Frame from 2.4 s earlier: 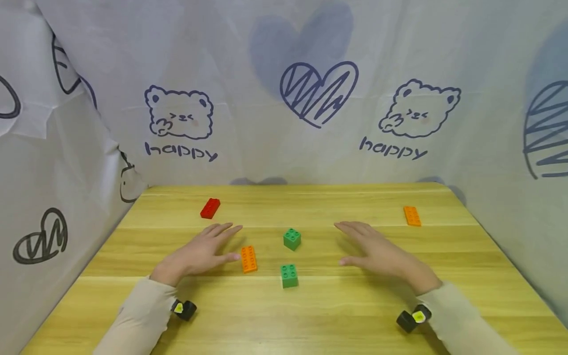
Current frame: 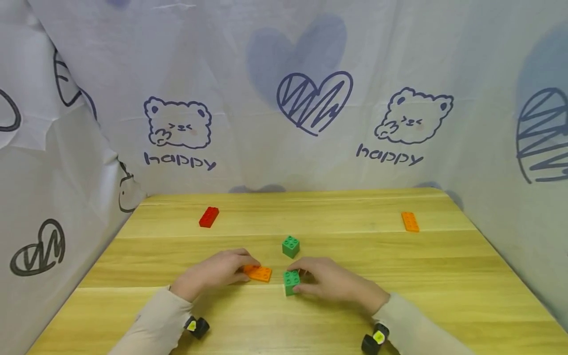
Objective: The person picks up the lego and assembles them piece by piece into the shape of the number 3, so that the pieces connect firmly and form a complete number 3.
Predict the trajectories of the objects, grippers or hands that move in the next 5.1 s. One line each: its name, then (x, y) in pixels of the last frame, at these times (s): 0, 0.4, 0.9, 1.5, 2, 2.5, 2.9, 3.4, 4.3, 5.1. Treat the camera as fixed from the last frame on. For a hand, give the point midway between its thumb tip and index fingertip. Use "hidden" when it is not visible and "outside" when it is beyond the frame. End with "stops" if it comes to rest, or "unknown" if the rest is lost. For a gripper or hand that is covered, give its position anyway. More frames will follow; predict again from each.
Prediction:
flat orange lego plate: (257, 273) (265, 275) (277, 280) (294, 282) (302, 283) stops
green square lego brick: (292, 283) (296, 277) (302, 269) (309, 264) (311, 267) (311, 273) (312, 275) stops
left hand: (255, 267) (262, 270) (273, 274) (288, 278) (296, 279) stops
right hand: (288, 274) (291, 269) (297, 261) (304, 257) (305, 261) (305, 266) unknown

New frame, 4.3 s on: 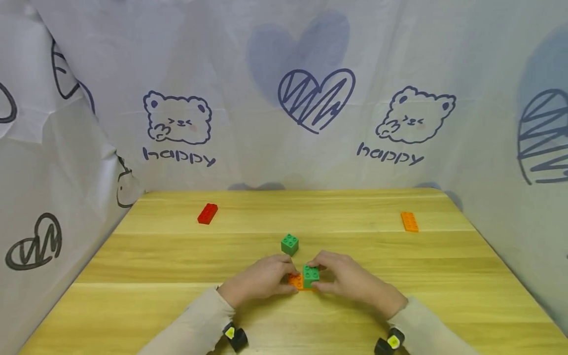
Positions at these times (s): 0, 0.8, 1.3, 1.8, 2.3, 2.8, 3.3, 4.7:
left hand: (295, 279) (295, 278) (295, 278) (285, 261) (265, 233) (243, 213) (225, 205) (216, 206)

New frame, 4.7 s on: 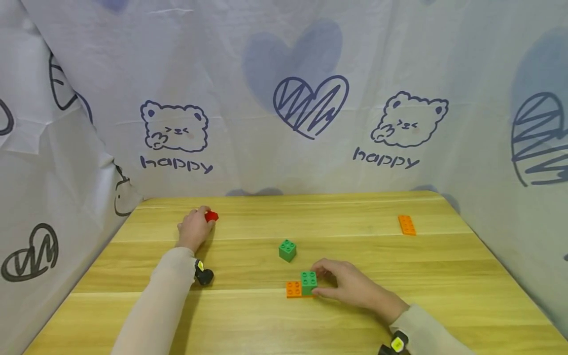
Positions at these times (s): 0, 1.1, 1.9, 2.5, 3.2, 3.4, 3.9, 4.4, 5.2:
flat red lego plate: (210, 216) (237, 209) (257, 217) (275, 235) (291, 255) (294, 261) (300, 272) (301, 275) (301, 278)
left hand: (214, 212) (243, 206) (264, 214) (281, 231) (296, 250) (300, 256) (305, 267) (307, 268) (304, 272)

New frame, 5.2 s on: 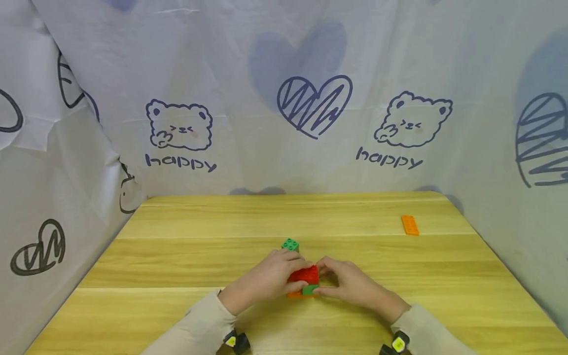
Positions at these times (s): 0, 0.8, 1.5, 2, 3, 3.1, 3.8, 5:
left hand: (307, 271) (307, 272) (308, 272) (302, 260) (293, 239) (293, 239) (290, 238) (302, 243)

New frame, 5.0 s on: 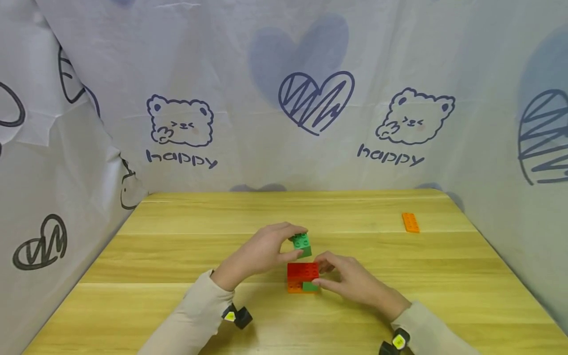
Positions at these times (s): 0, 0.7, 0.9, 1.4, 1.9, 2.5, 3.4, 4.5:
green square lego brick: (302, 245) (308, 259) (309, 260) (311, 263) stops
left hand: (303, 240) (309, 251) (310, 253) (311, 256) stops

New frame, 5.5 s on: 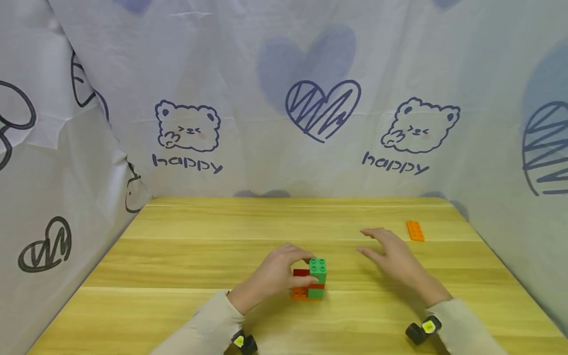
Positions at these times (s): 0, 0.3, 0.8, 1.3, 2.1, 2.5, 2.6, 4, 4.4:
flat orange lego plate: (415, 231) (415, 231) (415, 231) (413, 229) (412, 228) (410, 228) (409, 228) (366, 221) (351, 228)
right hand: (353, 235) (369, 229) (392, 225) (401, 224) (407, 229) (406, 227) (404, 225) (362, 221) (349, 229)

